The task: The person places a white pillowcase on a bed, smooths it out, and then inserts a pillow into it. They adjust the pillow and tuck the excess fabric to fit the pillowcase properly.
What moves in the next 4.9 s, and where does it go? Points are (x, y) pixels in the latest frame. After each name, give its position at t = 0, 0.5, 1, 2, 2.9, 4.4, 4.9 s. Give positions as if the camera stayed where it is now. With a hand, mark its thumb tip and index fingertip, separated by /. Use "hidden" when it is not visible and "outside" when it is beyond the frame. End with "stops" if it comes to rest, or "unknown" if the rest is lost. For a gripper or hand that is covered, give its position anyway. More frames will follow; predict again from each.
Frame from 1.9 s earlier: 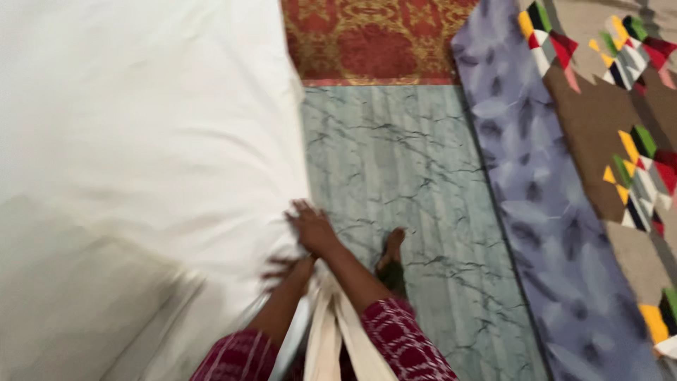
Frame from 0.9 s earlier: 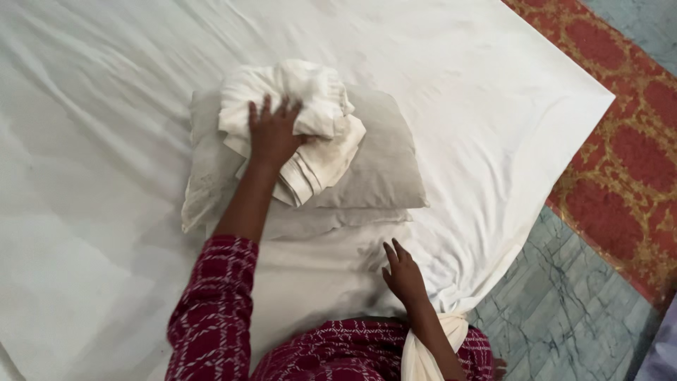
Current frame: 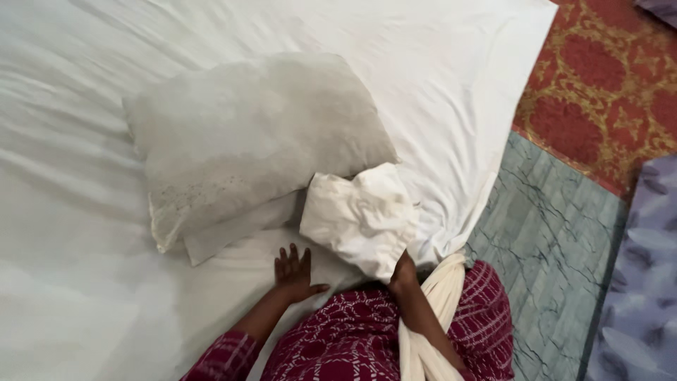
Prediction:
white pillowcase: (362, 220) (354, 224) (361, 220) (341, 187) (378, 155) (338, 190) (316, 202)
folded white pillowcase: (310, 166) (337, 169) (337, 169) (337, 169) (337, 169) hidden hidden
left hand: (329, 290)/(307, 247) (323, 277)/(304, 229) (327, 272)/(308, 224) (265, 209)/(279, 200) (253, 154)/(241, 117) (262, 135)/(248, 128) (169, 241)/(178, 234)
right hand: (397, 239)/(386, 236) (395, 246)/(380, 239) (392, 231)/(377, 222) (407, 225)/(410, 219) (555, 204)/(537, 177) (425, 242)/(426, 237) (428, 223)/(423, 217)

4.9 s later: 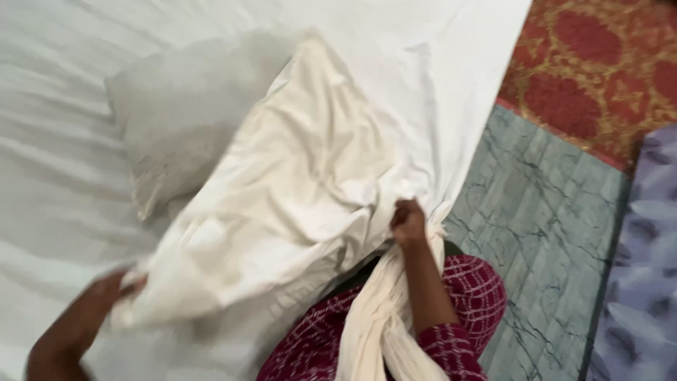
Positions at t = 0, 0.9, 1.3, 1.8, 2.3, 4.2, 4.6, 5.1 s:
white pillowcase: (286, 201) (298, 225) (288, 229) (285, 232) (279, 255) (277, 257) (275, 245) (269, 210)
speckled grey-white pillow: (196, 111) (210, 120) (205, 123) (214, 121) (23, 154) (81, 222) stops
plain grey-white pillow: (210, 216) (210, 216) (210, 216) (210, 216) (210, 216) outside (81, 251) (81, 251)
left hand: (135, 264)/(148, 256) (240, 189)/(195, 142) (231, 191)/(186, 154) (216, 172)/(183, 146) (54, 293)/(28, 308) (48, 319)/outside (281, 232)/(250, 198) (205, 126)/(206, 125)
right hand: (406, 202)/(401, 196) (371, 216)/(368, 216) (368, 218)/(366, 220) (370, 221)/(368, 222) (370, 220)/(368, 219) (382, 223)/(380, 218) (379, 225)/(379, 220) (379, 158)/(389, 143)

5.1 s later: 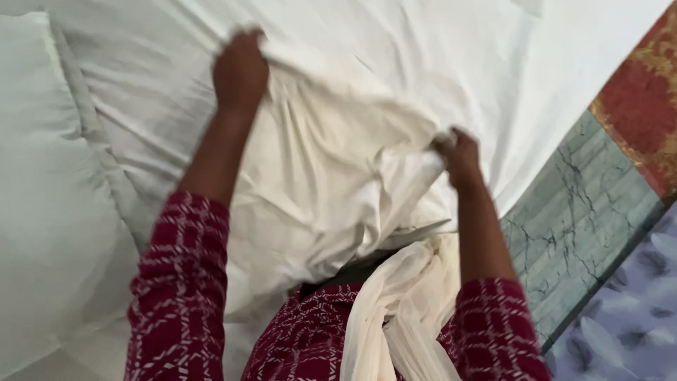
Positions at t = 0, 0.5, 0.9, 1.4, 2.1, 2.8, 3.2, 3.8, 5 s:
white pillowcase: (323, 175) (360, 40) (360, 40) (360, 40) (360, 40) (358, 53) (367, 97) (325, 96) (304, 132)
folded white pillowcase: (423, 217) (423, 217) (404, 164) (379, 199) (161, 225) stops
left hand: (259, 41)/(259, 40) (328, 36)/outside (371, 213)/(376, 177) (369, 226)/(386, 193) (305, 201)/(301, 168) (353, 185)/(357, 179) (392, 219)/(393, 212) (229, 165)/(201, 162) (204, 216)/(184, 217)
right hand: (436, 141)/(449, 126) (478, 134)/(508, 120) (402, 195)/(417, 184) (363, 218)/(366, 205) (402, 196)/(395, 197) (401, 191)/(386, 190) (403, 193)/(391, 188) (393, 192)/(399, 188) (409, 202)/(407, 199)

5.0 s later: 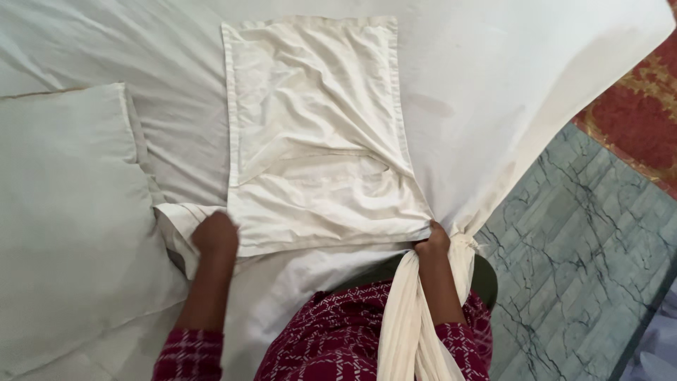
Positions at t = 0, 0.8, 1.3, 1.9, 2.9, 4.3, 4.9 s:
white pillowcase: (317, 138) (315, 122) (318, 126) (317, 126) (320, 120) (320, 132) (319, 133)
left hand: (239, 226)/(222, 227) (317, 164)/(320, 151) (321, 164)/(320, 152) (318, 168)/(324, 151) (312, 161)/(315, 158) (252, 174)/(253, 173) (330, 202)/(303, 167)
right hand: (431, 218)/(429, 216) (369, 222)/(364, 204) (361, 183)/(363, 172) (362, 168)/(359, 159) (354, 174)/(357, 167) (383, 183)/(386, 168) (350, 182)/(349, 171)

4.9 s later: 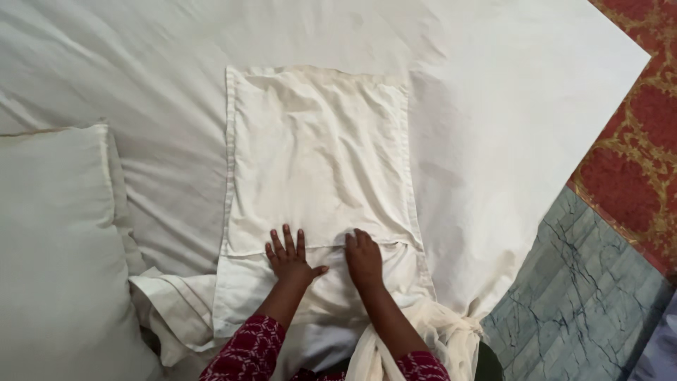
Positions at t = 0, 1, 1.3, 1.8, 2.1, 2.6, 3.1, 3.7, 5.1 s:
white pillowcase: (319, 196) (319, 199) (324, 190) (327, 198) (334, 196) (320, 206) (322, 198) (315, 201) (319, 194)
left hand: (328, 269)/(300, 228) (320, 268)/(305, 245) (308, 324)/(312, 313) (295, 321)/(301, 312) (290, 328)/(295, 323) (256, 311)/(250, 311) (228, 298)/(191, 298) (209, 293)/(199, 284) (350, 219)/(350, 218)
right hand: (350, 248)/(350, 236) (350, 305)/(351, 297) (367, 311)/(362, 305) (371, 305)/(367, 299) (375, 310)/(371, 309) (392, 299)/(396, 295) (387, 297)/(391, 291) (381, 303)/(387, 297) (375, 306)/(383, 310)

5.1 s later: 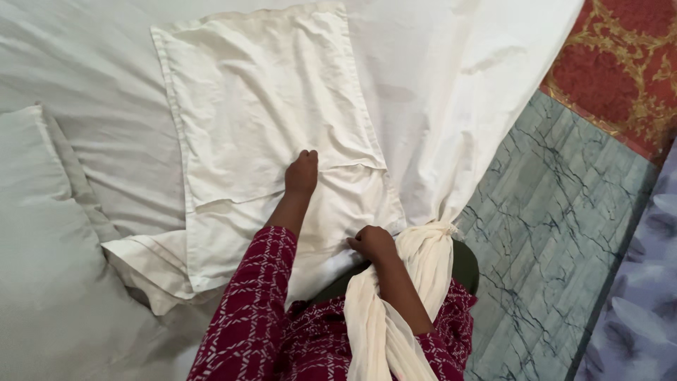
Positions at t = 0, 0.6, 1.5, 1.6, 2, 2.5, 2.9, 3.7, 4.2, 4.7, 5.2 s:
white pillowcase: (277, 143) (282, 144) (261, 151) (260, 150) (257, 146) (285, 143) (278, 146) (277, 142) (273, 143) (281, 147) (283, 150)
left hand: (312, 163)/(312, 161) (296, 202)/(289, 187) (326, 196)/(333, 182) (341, 195)/(347, 179) (336, 194)/(341, 180) (259, 194)/(259, 191) (283, 204)/(277, 193) (294, 198)/(281, 181) (293, 262)/(288, 254) (274, 270)/(276, 256) (262, 272)/(264, 263)
right hand: (349, 241)/(359, 245) (327, 257)/(326, 246) (349, 230)/(352, 230) (351, 231)/(356, 230) (344, 233)/(346, 231) (338, 252)/(338, 244) (339, 251)/(338, 243) (338, 248)/(338, 241) (340, 249)/(338, 243) (371, 238)/(370, 234) (403, 224)/(415, 216)

